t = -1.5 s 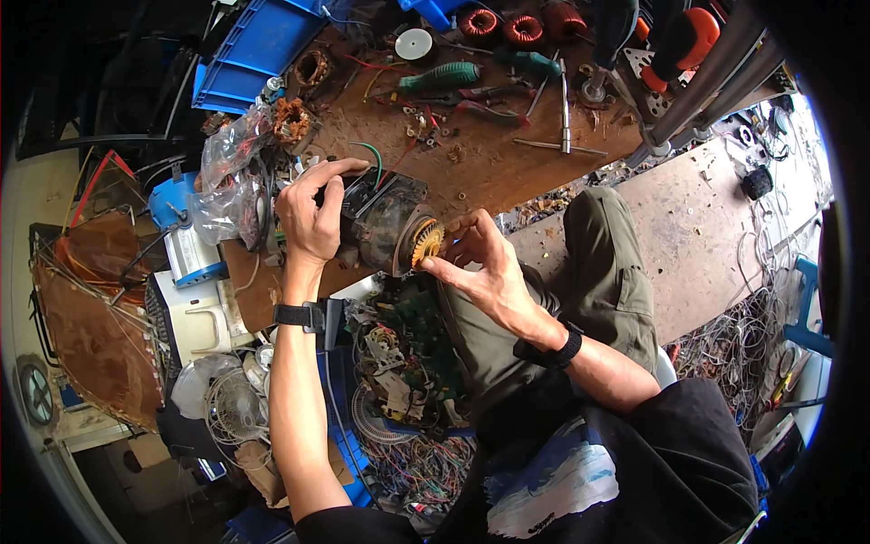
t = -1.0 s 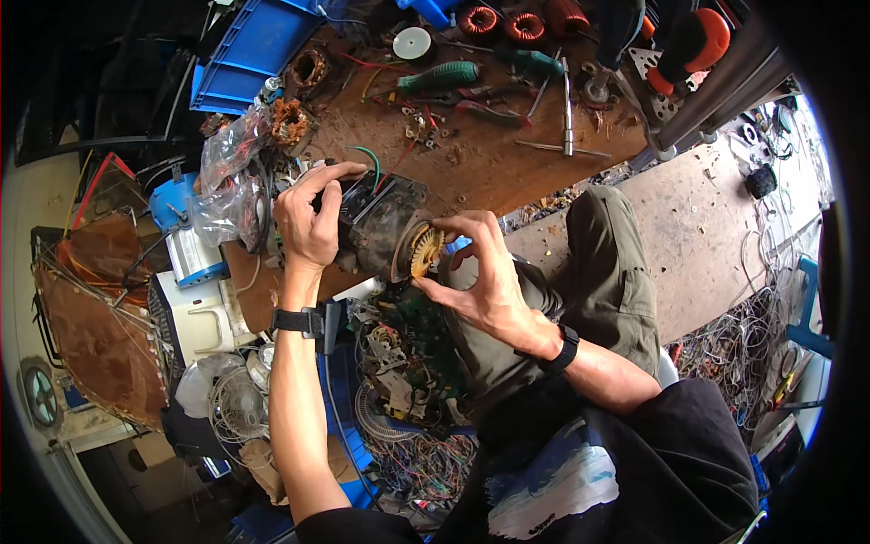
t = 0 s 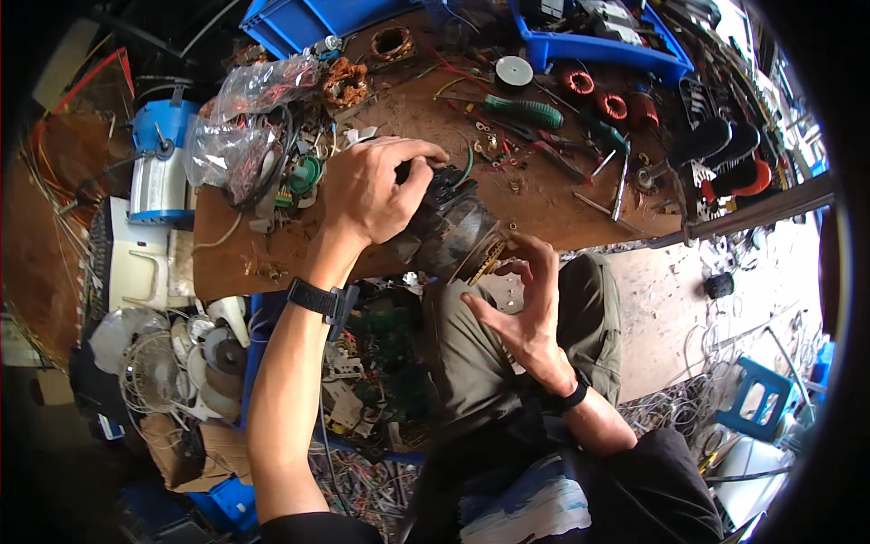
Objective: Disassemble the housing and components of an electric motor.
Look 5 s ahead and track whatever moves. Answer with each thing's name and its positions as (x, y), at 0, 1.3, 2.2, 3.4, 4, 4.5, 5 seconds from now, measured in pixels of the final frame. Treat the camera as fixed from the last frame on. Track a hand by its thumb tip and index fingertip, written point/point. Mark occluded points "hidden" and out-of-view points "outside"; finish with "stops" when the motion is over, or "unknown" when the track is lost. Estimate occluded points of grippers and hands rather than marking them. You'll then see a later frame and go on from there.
dark grey electric motor with yellow gear: (446, 226) (471, 230) (451, 223) (431, 223) stops
left hand: (427, 157)/(437, 156) (450, 160)/(446, 169) (429, 157)/(438, 155) (409, 157)/(424, 155) stops
right hand: (468, 290)/(508, 239) (527, 275)/(549, 233) (485, 290)/(514, 233) (464, 281)/(481, 265) (457, 289)/(495, 238) (447, 287)/(480, 269) (458, 292)/(492, 239)

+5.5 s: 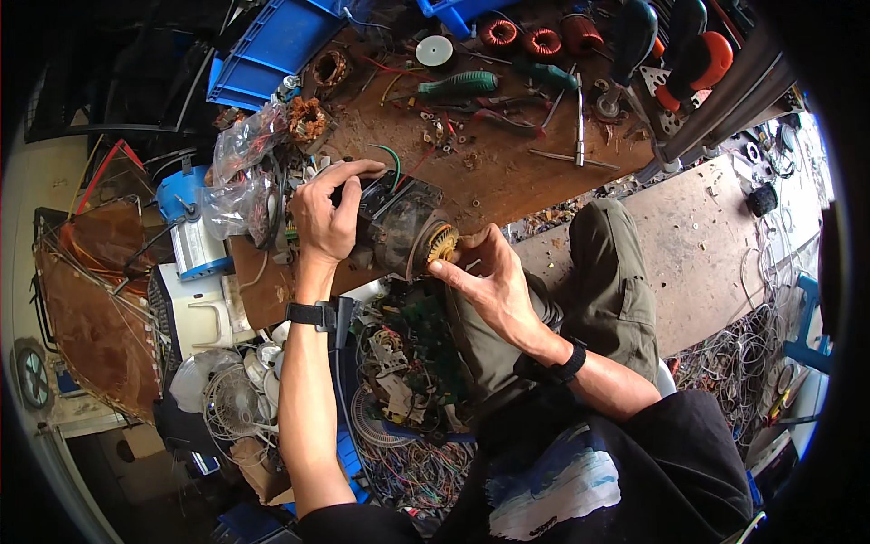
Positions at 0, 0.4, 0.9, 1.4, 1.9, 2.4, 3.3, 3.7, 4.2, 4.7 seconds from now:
right hand: (430, 267)/(460, 247) (444, 278)/(451, 222) (436, 269)/(455, 236) (432, 278)/(458, 246) (445, 276)/(458, 213) (424, 271)/(453, 261) (430, 274)/(452, 249) (452, 258)/(457, 257) (452, 257)/(459, 259) (539, 227)/(532, 205)

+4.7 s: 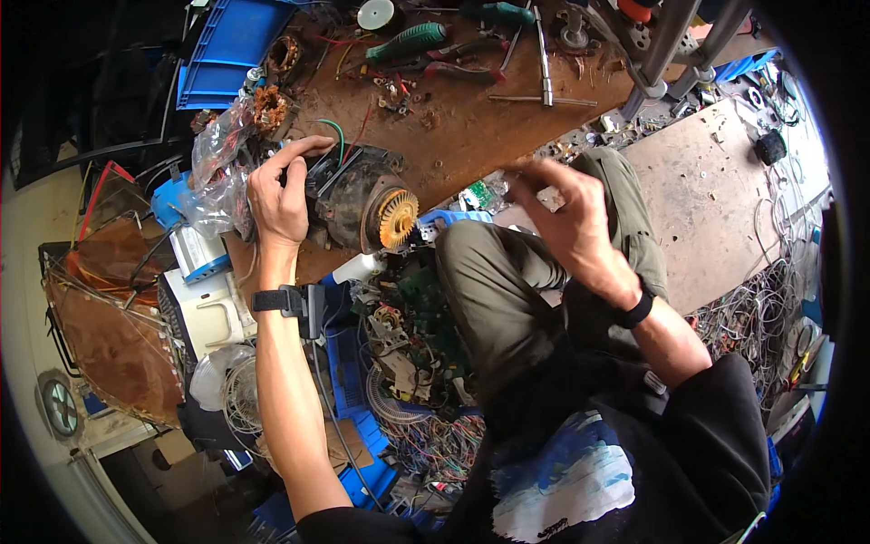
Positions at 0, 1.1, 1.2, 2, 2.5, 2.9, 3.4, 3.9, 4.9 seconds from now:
right hand: (515, 184)/(503, 161) (539, 166)/(531, 134) (539, 166)/(530, 133) (540, 154)/(537, 134) (429, 230)/(432, 230) (422, 246)/(440, 237) (420, 252)/(433, 235) (419, 255)/(428, 240) (412, 251)/(426, 225)

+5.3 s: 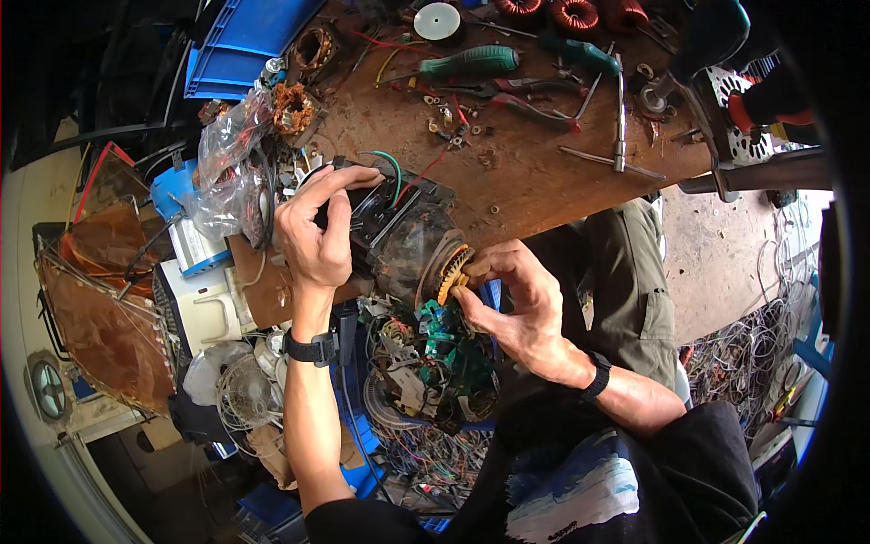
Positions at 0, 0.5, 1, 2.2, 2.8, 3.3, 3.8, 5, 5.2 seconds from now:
dark grey electric motor with yellow gear: (404, 237) (401, 237) (402, 237) (407, 234) (400, 235) (400, 233) (398, 234) (417, 216) (418, 220)
left hand: (341, 187)/(366, 172) (340, 185)/(364, 172) (339, 185)/(363, 171) (345, 183)/(369, 167) (339, 184)/(365, 171) (339, 185)/(363, 173) (338, 185)/(362, 173) (370, 155)/(386, 137) (372, 154)/(388, 139)
right hand: (455, 295)/(476, 274) (457, 294)/(473, 279) (457, 293)/(473, 276) (460, 289)/(474, 265) (457, 290)/(472, 270) (454, 297)/(472, 274) (454, 294)/(474, 269) (468, 277)/(489, 196) (441, 282)/(460, 178)

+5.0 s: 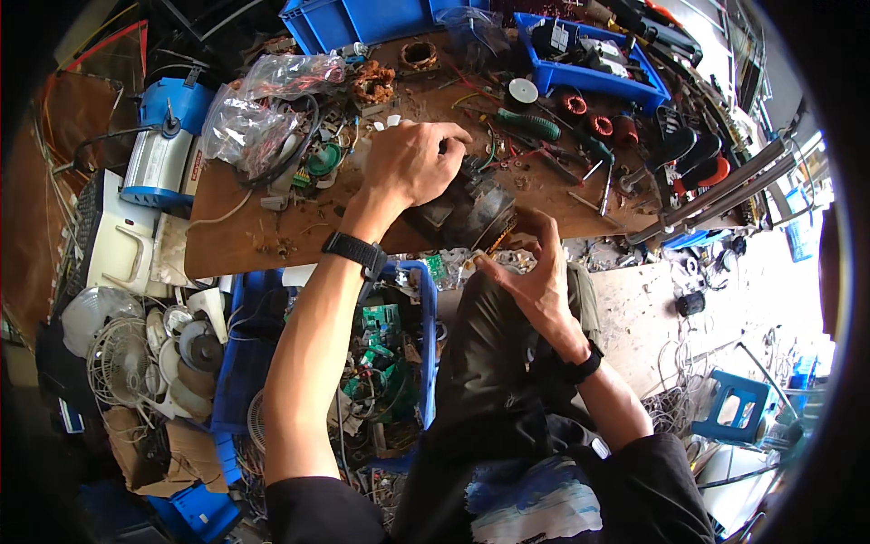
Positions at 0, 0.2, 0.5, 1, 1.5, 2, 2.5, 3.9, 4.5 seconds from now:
dark grey electric motor with yellow gear: (459, 201) (462, 202) (463, 201) (461, 201) (465, 183) (466, 183) (464, 178) (466, 172) (470, 174)
left hand: (455, 140)/(460, 139) (456, 141)/(460, 141) (458, 143)/(462, 143) (459, 144)/(461, 144) (453, 137)/(453, 128) (457, 123)/(437, 146) (489, 171)/(473, 126) (477, 152)/(467, 129) (478, 150)/(471, 125)
right hand: (479, 263)/(519, 205) (464, 256)/(515, 181) (465, 247)/(509, 183) (464, 246)/(508, 181) (500, 216)/(503, 136) (559, 176)/(556, 161) (569, 181)/(560, 168) (561, 184)/(553, 174) (562, 184)/(556, 175)

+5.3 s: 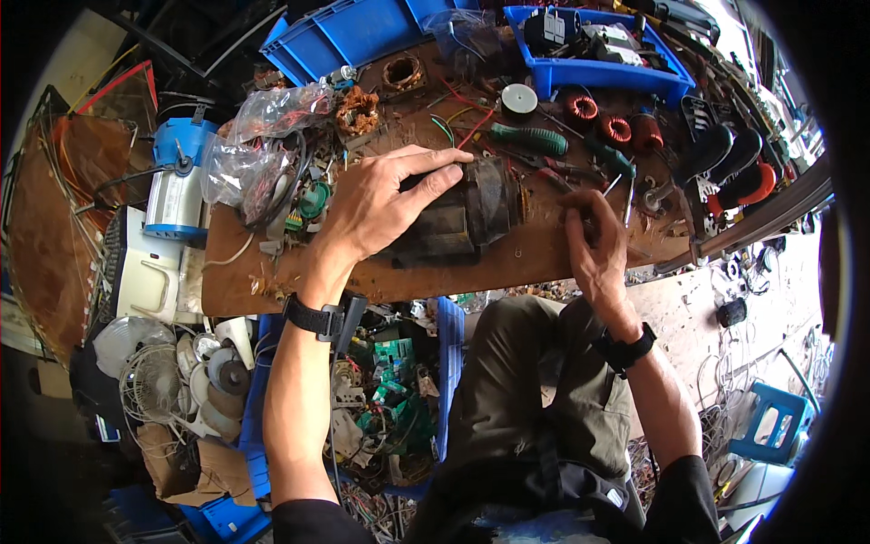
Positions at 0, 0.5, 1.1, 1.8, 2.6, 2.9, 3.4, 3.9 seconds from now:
left hand: (458, 174)/(460, 157) (461, 171)/(466, 159) (452, 172)/(466, 151) (440, 173)/(456, 157) (435, 184)/(466, 169) (435, 177)/(466, 168) (423, 184)/(456, 169) (422, 181)/(452, 171)
right hand: (573, 212)/(566, 202) (575, 213)/(569, 205) (576, 212)/(570, 204) (571, 214)/(566, 207) (566, 219)/(562, 208) (567, 220)/(561, 207) (563, 219)/(561, 208) (547, 225)/(552, 201)

